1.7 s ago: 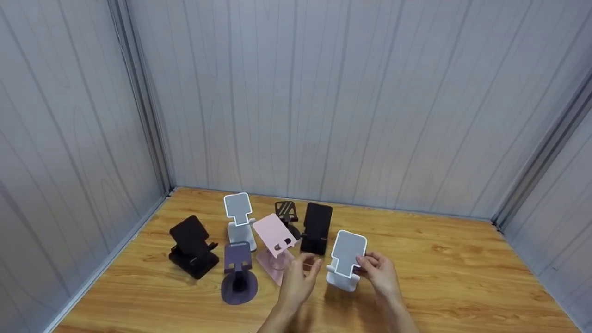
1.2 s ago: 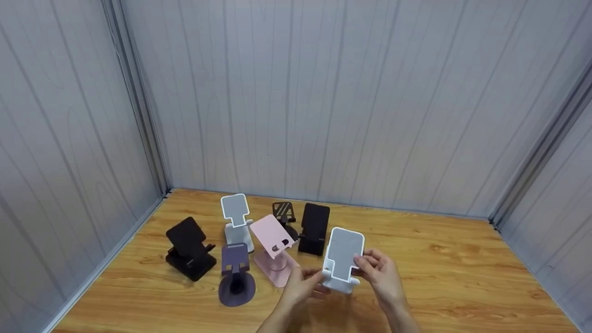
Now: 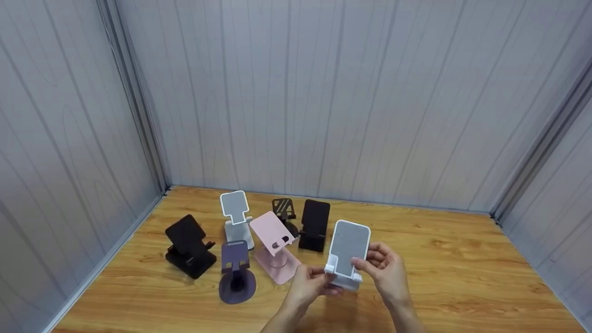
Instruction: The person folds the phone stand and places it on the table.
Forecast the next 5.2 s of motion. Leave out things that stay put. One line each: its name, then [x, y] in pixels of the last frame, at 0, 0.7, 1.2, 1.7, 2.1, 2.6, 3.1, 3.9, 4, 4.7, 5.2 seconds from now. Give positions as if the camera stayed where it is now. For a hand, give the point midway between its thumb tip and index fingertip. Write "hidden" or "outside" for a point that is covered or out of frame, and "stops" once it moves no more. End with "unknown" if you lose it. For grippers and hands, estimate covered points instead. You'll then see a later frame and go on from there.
white folding phone stand: [348, 255] [348, 257] [352, 263] [354, 266] [353, 264] [348, 263] [345, 263] [337, 256] stops
left hand: [334, 273] [339, 273] [341, 276] [343, 280] [340, 276] [337, 273] [333, 270] [324, 264] [323, 261] [330, 260] [331, 260]
right hand: [352, 254] [355, 250] [359, 251] [364, 250] [362, 246] [365, 243] [358, 250] [347, 267] [347, 268] [346, 271] [359, 254]

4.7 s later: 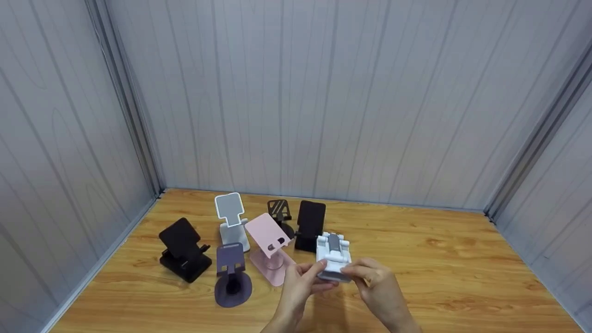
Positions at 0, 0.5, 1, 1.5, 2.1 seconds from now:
white folding phone stand: [333, 256] [337, 256] [340, 257] [341, 260] [348, 261]
left hand: [326, 261] [327, 261] [331, 266] [333, 270] [338, 273]
right hand: [342, 272] [355, 255] [353, 251] [351, 258] [359, 258]

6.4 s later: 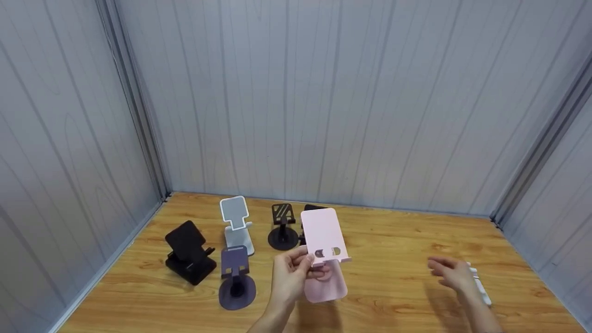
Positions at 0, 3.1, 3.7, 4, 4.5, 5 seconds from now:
pink folding phone stand: [325, 252] [344, 276] [347, 278] [349, 280] [351, 282] [350, 284]
left hand: [313, 250] [331, 267] [335, 272] [336, 277] [339, 283] [338, 286]

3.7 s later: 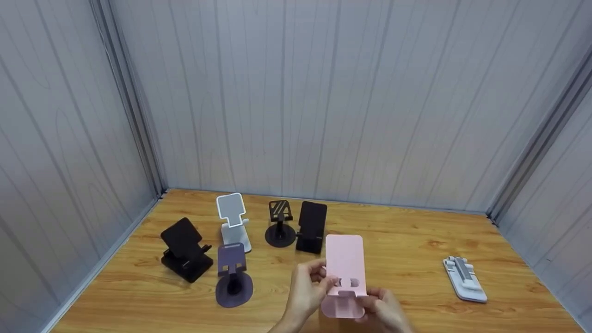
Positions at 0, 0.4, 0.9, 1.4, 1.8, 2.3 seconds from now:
left hand: [333, 269] [334, 274] [336, 280] [335, 283] [333, 286] unknown

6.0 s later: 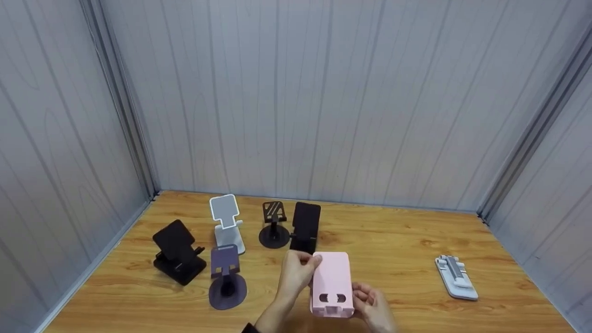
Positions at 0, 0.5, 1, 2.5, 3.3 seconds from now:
pink folding phone stand: [331, 284] [331, 284] [332, 288] [339, 275] [340, 278]

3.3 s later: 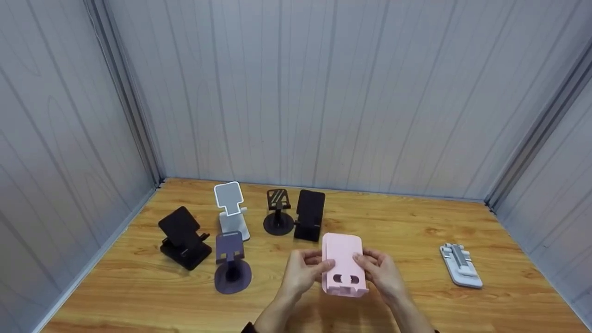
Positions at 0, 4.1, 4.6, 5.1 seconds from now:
pink folding phone stand: [343, 265] hidden hidden [423, 258]
black folding phone stand: [309, 216] [314, 217] [329, 214] [334, 218]
left hand: [327, 255] [299, 222] [314, 221] [319, 226]

